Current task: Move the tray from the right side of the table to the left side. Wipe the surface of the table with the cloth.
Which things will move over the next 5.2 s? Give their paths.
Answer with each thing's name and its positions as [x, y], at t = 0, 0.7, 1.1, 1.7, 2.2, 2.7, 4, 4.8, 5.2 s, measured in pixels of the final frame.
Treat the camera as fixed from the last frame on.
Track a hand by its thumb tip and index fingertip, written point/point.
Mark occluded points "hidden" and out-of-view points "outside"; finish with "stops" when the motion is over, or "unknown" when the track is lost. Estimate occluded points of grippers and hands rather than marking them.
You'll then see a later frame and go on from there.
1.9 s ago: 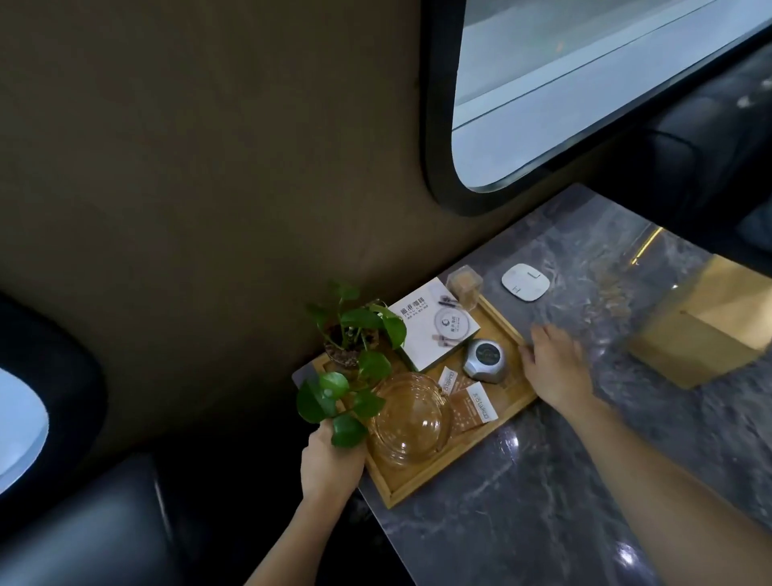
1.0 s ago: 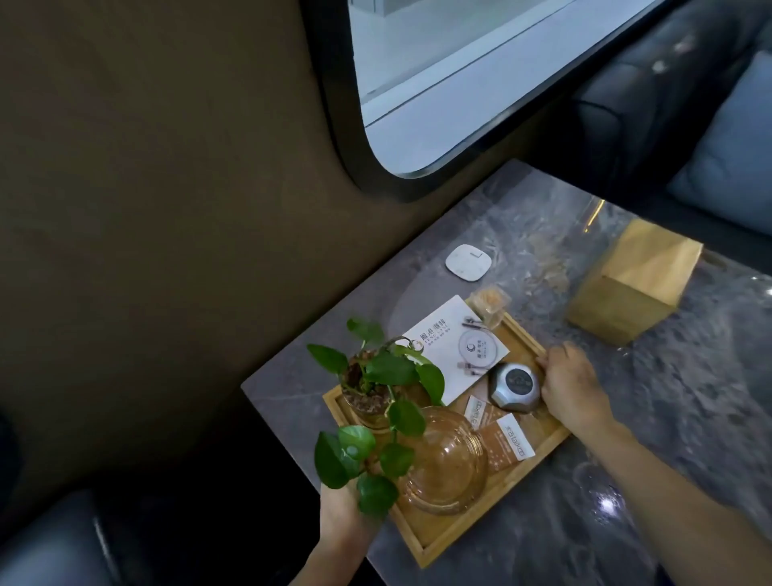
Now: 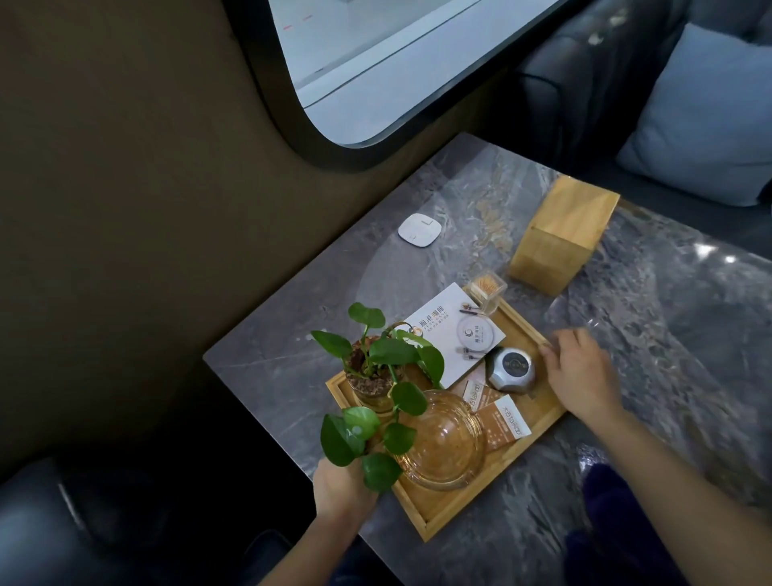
purple cloth: [618, 532] [638, 580] [630, 572] [575, 407] [456, 306] [264, 225] [399, 286] [350, 334] [321, 342]
left hand: [378, 452]/[372, 469] [373, 452]/[371, 454] [381, 466]/[365, 470] [550, 461]/[507, 350] [461, 352]/[445, 295] [258, 139]/[240, 69] [288, 277]/[289, 269] [249, 358]/[236, 336] [250, 341]/[232, 323]
right hand: [548, 349]/[561, 345] [610, 561]/[621, 481] [609, 527]/[601, 486] [574, 380]/[553, 340] [446, 240]/[434, 206] [295, 125]/[304, 110] [391, 291]/[388, 242] [343, 328]/[325, 287] [320, 346]/[301, 319]

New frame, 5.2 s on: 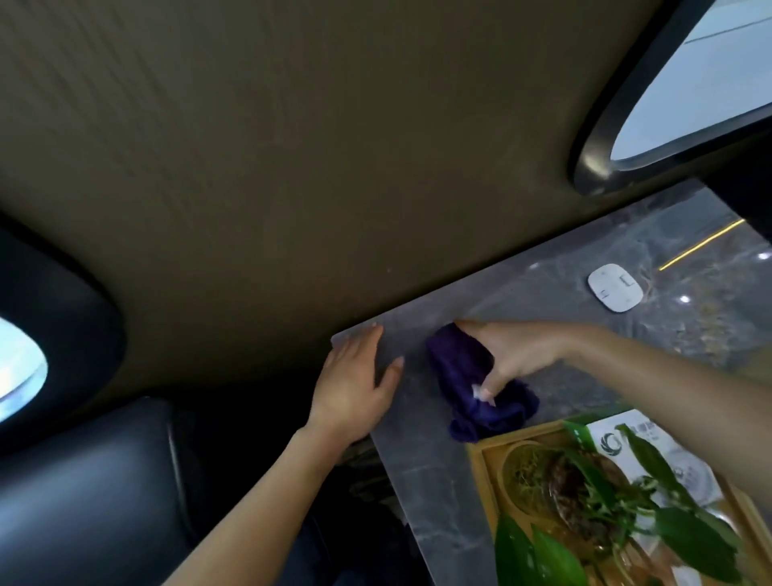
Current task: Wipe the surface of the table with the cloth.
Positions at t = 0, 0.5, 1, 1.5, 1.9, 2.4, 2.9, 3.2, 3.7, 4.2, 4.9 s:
purple cloth: [473, 384] [498, 373] [452, 417] [387, 419] [545, 356] [474, 404] [400, 445] [447, 411] [626, 392] outside hidden
left hand: [401, 353]/[378, 316] [505, 410]/[493, 367] [435, 441]/[420, 422] [383, 405]/[368, 394] [528, 369]/[513, 341] [450, 436]/[447, 403] [385, 468]/[386, 429] [413, 420]/[417, 393] [565, 396]/[545, 328] [498, 371]/[486, 321] [496, 376]/[477, 323]
right hand: [481, 398]/[455, 345] [518, 367]/[524, 300] [523, 380]/[529, 304] [523, 379]/[529, 303] [530, 380]/[530, 304] [523, 379]/[530, 304] [523, 378]/[530, 304] [522, 356]/[528, 319] [535, 388]/[531, 327] [666, 398]/[684, 347] outside

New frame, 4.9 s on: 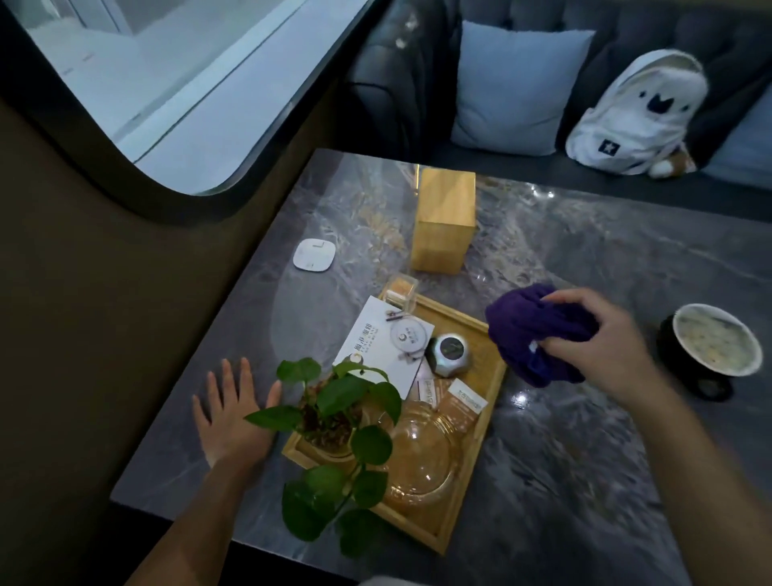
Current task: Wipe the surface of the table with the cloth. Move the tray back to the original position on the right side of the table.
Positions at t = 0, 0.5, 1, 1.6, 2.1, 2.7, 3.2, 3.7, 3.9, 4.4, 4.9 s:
wooden tray with plant and small items: [404, 417] [404, 417] [404, 417] [407, 418] [394, 413] [272, 420] [252, 421] [245, 417] [241, 416] stops
purple cloth: [537, 332] [536, 392] [520, 406] stops
left hand: [274, 386]/[241, 361] [289, 376]/[273, 367] [291, 418]/[294, 413] [303, 428]/[293, 460] [284, 438]/[285, 449] [131, 486]/[118, 492] [131, 494]/[126, 493] [114, 500]/[113, 500] [131, 503]/[124, 516] outside [348, 247]/[328, 238]
right hand: [539, 345]/[541, 303] [529, 352]/[537, 334] [499, 363]/[499, 351] [486, 338]/[500, 334] [483, 334]/[488, 342] [361, 333]/[365, 340] [335, 329]/[338, 332] [327, 329]/[330, 326] [323, 327]/[328, 326] [332, 302]/[342, 287] [412, 228]/[419, 225]

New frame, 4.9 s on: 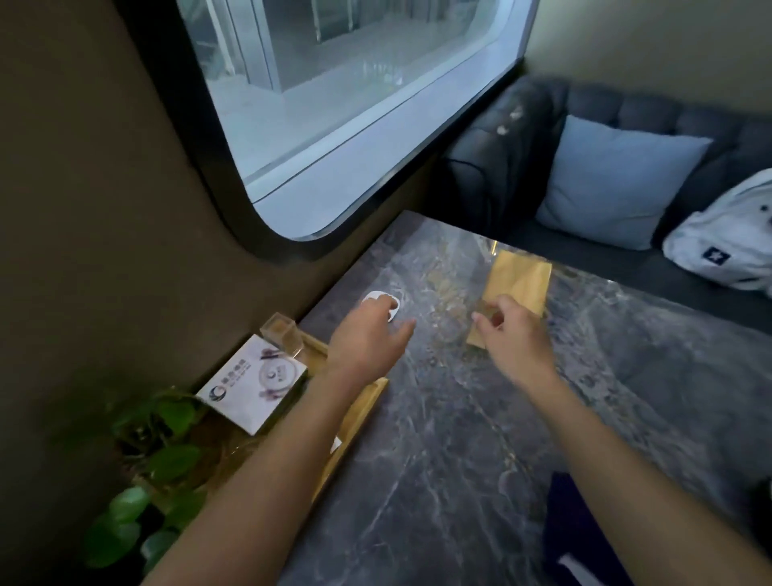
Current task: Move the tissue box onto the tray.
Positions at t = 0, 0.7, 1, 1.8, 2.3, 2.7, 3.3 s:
wooden tissue box: [513, 296] [511, 300] [491, 311] [436, 319] [379, 325] [377, 322] [334, 304]
left hand: [412, 314]/[395, 301] [506, 286]/[497, 290] [486, 257]/[470, 288] [413, 285]/[425, 301] [361, 282]/[371, 292] [398, 309]/[362, 276] [355, 318]/[335, 284]
right hand: [476, 309]/[484, 306] [517, 292]/[528, 287] [472, 293]/[500, 276] [462, 300]/[458, 300] [389, 320]/[409, 311] [418, 306]/[433, 303] [365, 294]/[386, 288]

